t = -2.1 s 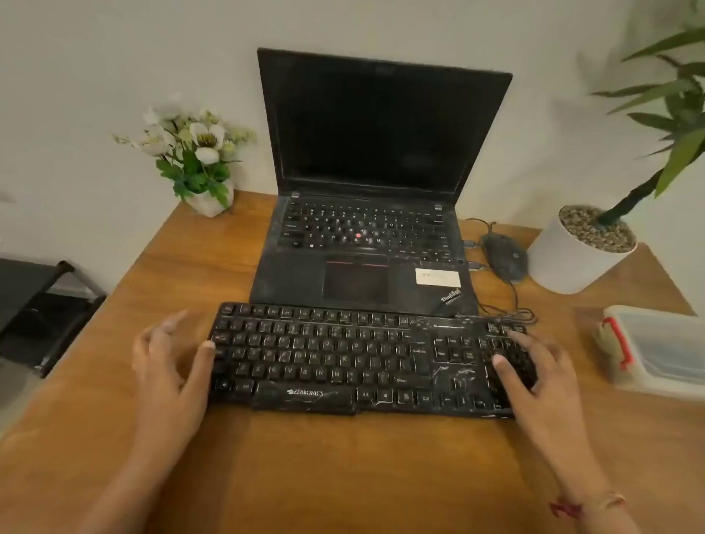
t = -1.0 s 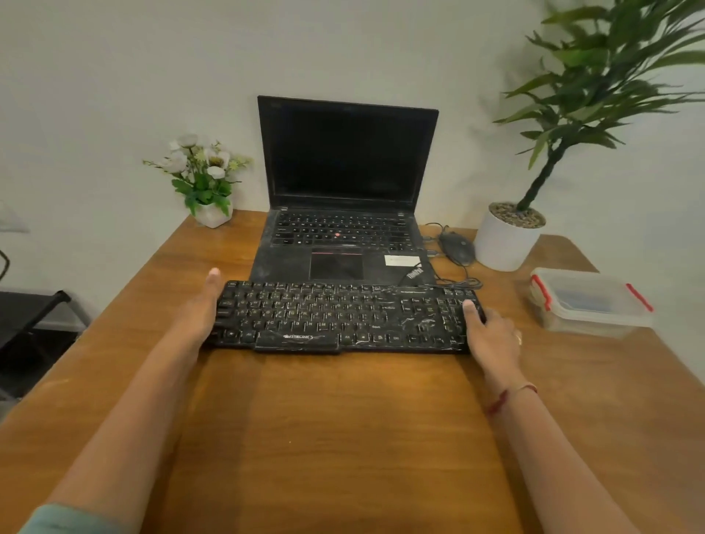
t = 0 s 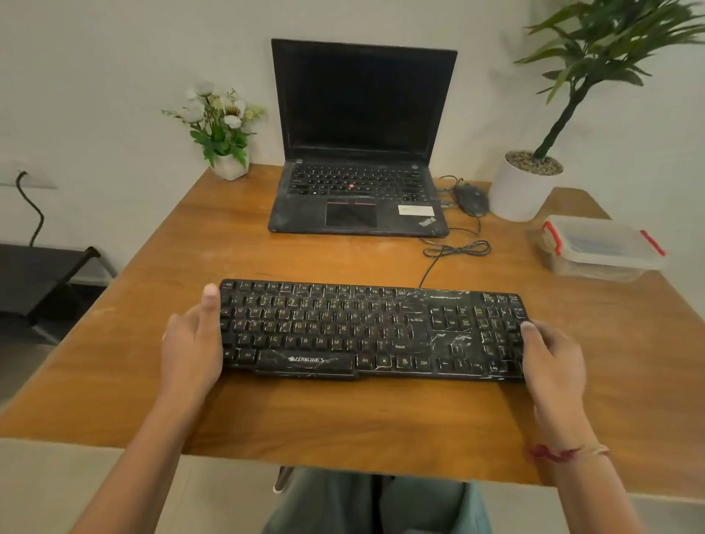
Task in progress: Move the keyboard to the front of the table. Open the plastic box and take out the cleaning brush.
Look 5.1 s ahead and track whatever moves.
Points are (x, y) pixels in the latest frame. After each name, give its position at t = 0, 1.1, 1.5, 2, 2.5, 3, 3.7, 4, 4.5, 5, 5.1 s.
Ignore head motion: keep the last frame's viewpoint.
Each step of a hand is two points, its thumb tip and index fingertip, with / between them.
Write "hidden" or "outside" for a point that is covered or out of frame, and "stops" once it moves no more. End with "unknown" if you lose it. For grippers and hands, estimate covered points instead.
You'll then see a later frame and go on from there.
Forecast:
black keyboard: (372, 331) (362, 348) (351, 350) stops
clear plastic box with red latches: (599, 255) (599, 255) (599, 255) (599, 255) (599, 255) (595, 260) (617, 326) stops
clear plastic lid: (604, 241) (604, 241) (604, 241) (604, 241) (604, 241) (597, 242) (621, 306) stops
left hand: (209, 287)/(211, 337) (180, 304)/(206, 311) (184, 303)/(189, 311) (376, 330)/(351, 295) (569, 270)/(547, 230) (605, 247)/(558, 231) (596, 310)/(577, 295) (586, 323)/(581, 293) (586, 325)/(584, 297) (574, 308)/(568, 299) (557, 312)/(557, 307)
right hand: (529, 322)/(513, 321) (536, 336)/(518, 347) (538, 336)/(519, 341) (599, 280)/(609, 266) (657, 227)/(686, 223) (640, 251)/(642, 245) (684, 322)/(677, 303) (688, 320)/(672, 313) (684, 331)/(685, 328) (651, 311)/(638, 305) (653, 308)/(641, 304)

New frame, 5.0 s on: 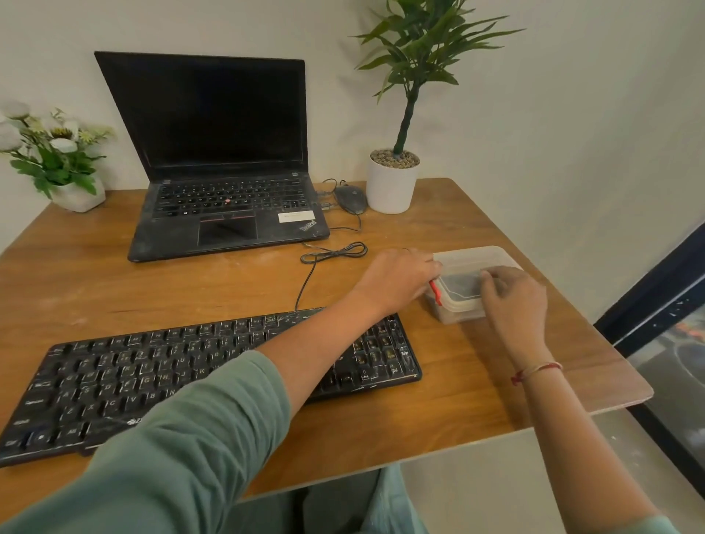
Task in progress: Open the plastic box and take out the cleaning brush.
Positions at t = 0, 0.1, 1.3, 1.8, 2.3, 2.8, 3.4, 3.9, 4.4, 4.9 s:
clear plastic box with red latches: (471, 294) (471, 294) (478, 293) (473, 286) (477, 278) (473, 276) (471, 277) (469, 282) (474, 283) (473, 273)
clear plastic lid: (475, 275) (474, 275) (482, 276) (518, 236) (524, 274) (513, 348) (481, 344) stops
black cleaning brush: hidden hidden hidden (462, 279) (462, 279) (462, 279) (462, 279) (455, 278) (459, 247) (332, 271)
left hand: (433, 283)/(428, 276) (422, 290)/(421, 285) (430, 308)/(435, 221) (471, 323)/(438, 222) (468, 318)/(437, 222) (466, 314)/(433, 220) (460, 303)/(426, 224) (457, 304)/(422, 226) (462, 298)/(424, 219) (348, 310)/(321, 228)
right hand: (490, 273)/(482, 270) (490, 270)/(484, 269) (431, 288)/(440, 292) (503, 219)/(505, 212) (592, 274)/(587, 285) (570, 341)/(557, 341) (515, 290)/(508, 282) (460, 292)/(438, 267) (466, 264)/(447, 235) (342, 299)/(321, 222)

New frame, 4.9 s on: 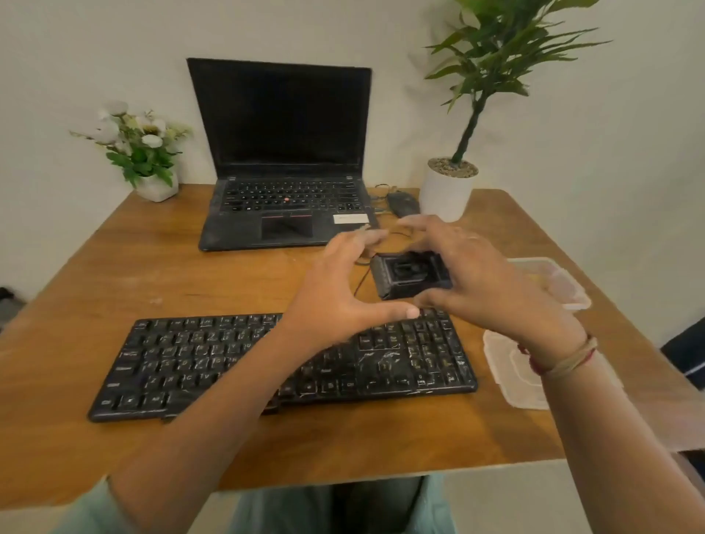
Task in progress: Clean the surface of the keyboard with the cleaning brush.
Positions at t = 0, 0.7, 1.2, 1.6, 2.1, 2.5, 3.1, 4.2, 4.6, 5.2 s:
black cleaning brush: (411, 274) (196, 339) (227, 330) (243, 322) (253, 341) (299, 343) (298, 325) (122, 291) (115, 297) (122, 290)
left hand: (421, 313)/(394, 232) (227, 361)/(214, 313) (252, 349)/(229, 304) (262, 339)/(244, 297) (253, 396)/(237, 295) (117, 448)/(116, 309) (140, 426)/(142, 300) (144, 413)/(110, 283) (144, 413)/(117, 282) (141, 412)/(105, 281)
right hand: (409, 303)/(395, 226) (230, 352)/(204, 260) (244, 317)/(290, 273) (241, 324)/(299, 268) (248, 345)/(252, 329) (293, 347)/(306, 317) (305, 329)/(308, 309) (125, 314)/(133, 303) stops

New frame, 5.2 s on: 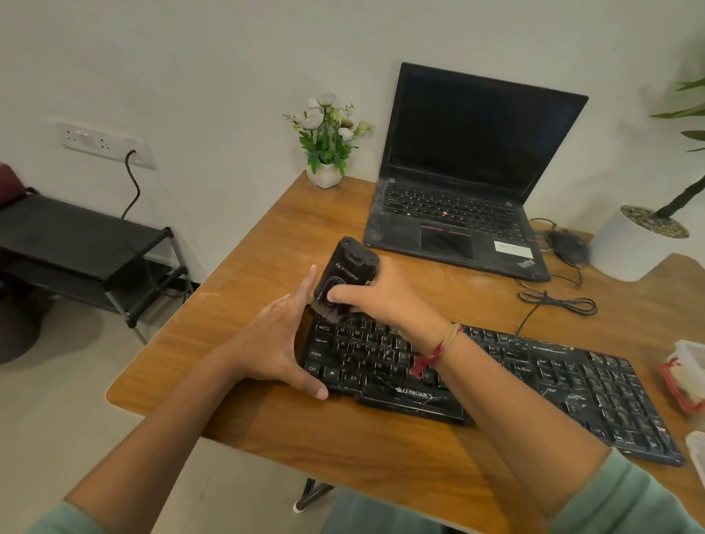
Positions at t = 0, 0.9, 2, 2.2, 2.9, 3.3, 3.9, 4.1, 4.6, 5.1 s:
black cleaning brush: (345, 276) (361, 273) (343, 299) (330, 303) (340, 319) (343, 304) (339, 315) (367, 303) (342, 329) (385, 291)
left hand: (333, 394)/(317, 260) (332, 396)/(319, 263) (335, 392)/(325, 267) (335, 391)/(329, 275) (334, 392)/(324, 267) (335, 392)/(325, 272) stops
right hand: (328, 297)/(339, 289) (340, 288)/(352, 289) (327, 313)/(337, 308) (315, 324)/(326, 317) (323, 335)/(332, 322) (325, 321)/(338, 315) (324, 331)/(337, 328) (346, 319)/(360, 320) (327, 344)/(340, 339) (363, 302)/(375, 293)

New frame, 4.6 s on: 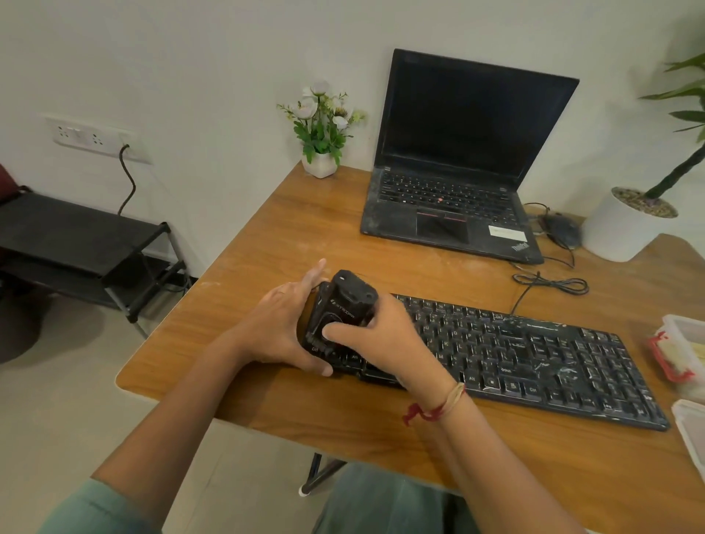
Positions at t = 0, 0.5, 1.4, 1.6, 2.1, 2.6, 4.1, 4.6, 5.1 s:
black cleaning brush: (343, 312) (383, 274) (391, 282) (363, 301) (378, 284) (401, 270) (377, 311) (372, 295) (383, 273)
right hand: (329, 326)/(340, 322) (362, 285)/(373, 276) (374, 298)/(385, 288) (349, 320)/(367, 311) (359, 306)/(369, 287) (382, 280)/(397, 267) (362, 335)/(370, 318) (354, 319)/(364, 302) (363, 284)/(379, 271)

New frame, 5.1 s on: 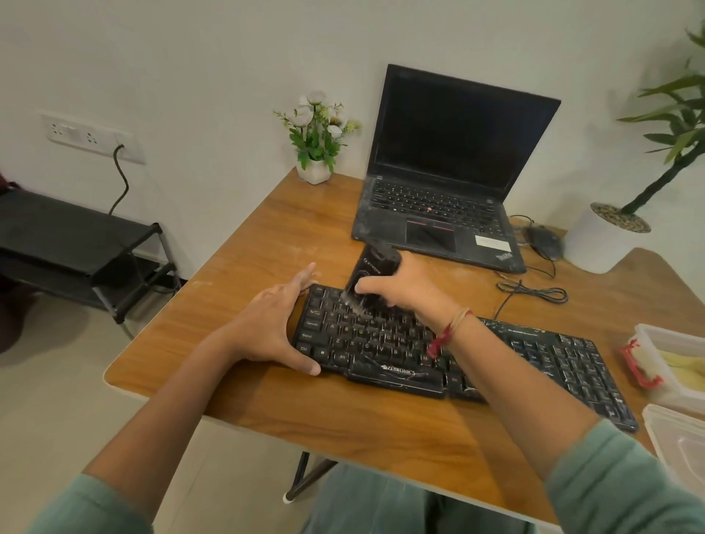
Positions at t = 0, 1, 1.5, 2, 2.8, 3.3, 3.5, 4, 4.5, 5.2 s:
black cleaning brush: (371, 276) (332, 313) (372, 314) (350, 305) (346, 303) (405, 291) (399, 293) (386, 302) (399, 287) (431, 285)
right hand: (352, 286)/(368, 275) (316, 333)/(333, 326) (350, 333)/(375, 336) (331, 327)/(350, 324) (326, 317)/(343, 312) (387, 305)/(400, 298) (381, 308)/(397, 306) (370, 316)/(378, 298) (382, 299)/(401, 297) (413, 295)/(429, 288)

